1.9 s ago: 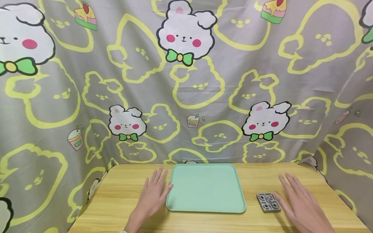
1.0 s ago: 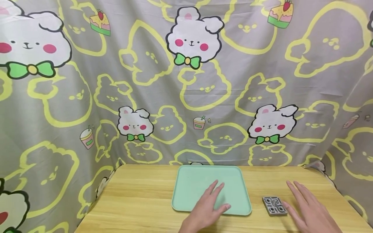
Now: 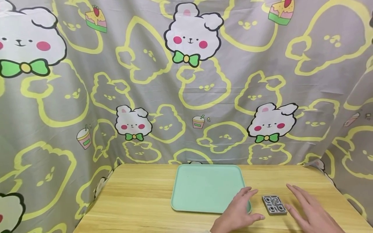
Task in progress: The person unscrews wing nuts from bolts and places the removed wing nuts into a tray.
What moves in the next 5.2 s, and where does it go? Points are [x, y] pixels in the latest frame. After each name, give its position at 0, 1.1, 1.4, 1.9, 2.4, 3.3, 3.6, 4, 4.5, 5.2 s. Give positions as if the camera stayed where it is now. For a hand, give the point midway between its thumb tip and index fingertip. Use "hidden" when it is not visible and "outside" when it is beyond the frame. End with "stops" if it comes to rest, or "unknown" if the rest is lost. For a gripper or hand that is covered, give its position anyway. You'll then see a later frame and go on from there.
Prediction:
gray metal block with bolt: [274, 205] [275, 205] [276, 205] [275, 206] [268, 201] [242, 191] [234, 190] [225, 188] [219, 186] [216, 186]
metal wing nut: hidden hidden hidden hidden [273, 203] [248, 191] [240, 190] [231, 189] [225, 187] [221, 188]
left hand: [263, 205] [279, 209] [280, 210] [278, 210] [276, 203] [248, 193] [240, 193] [230, 191] [225, 189] [221, 188]
right hand: [287, 196] [285, 201] [286, 202] [281, 203] [278, 200] [253, 188] [244, 186] [232, 186] [224, 184] [220, 188]

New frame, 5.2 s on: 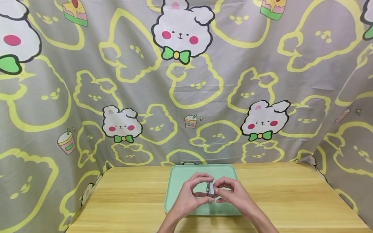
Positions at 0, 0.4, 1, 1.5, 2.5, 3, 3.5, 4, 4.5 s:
left hand: [215, 191] [215, 191] [211, 184] [212, 187] [214, 190] [213, 190] [210, 188] [216, 192] [216, 192]
right hand: [214, 190] [214, 192] [212, 192] [214, 182] [213, 190] [211, 195] [214, 187] stops

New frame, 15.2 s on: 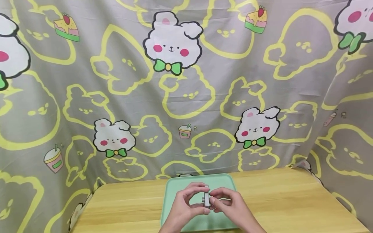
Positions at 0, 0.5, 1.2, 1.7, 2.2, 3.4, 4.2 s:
left hand: [211, 202] [210, 201] [208, 199] [210, 201] [210, 201] [207, 194] [212, 194]
right hand: [210, 198] [208, 203] [206, 206] [211, 194] [210, 200] [209, 196] [210, 191]

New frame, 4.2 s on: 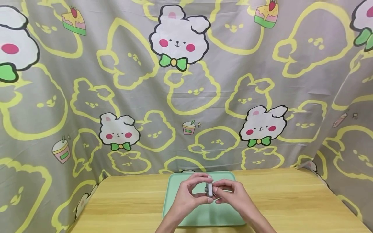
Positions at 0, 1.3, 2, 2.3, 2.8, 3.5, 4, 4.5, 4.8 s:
right hand: [212, 189] [210, 197] [211, 192] [212, 193] [209, 194] [207, 197] [209, 190] [210, 192] [209, 195]

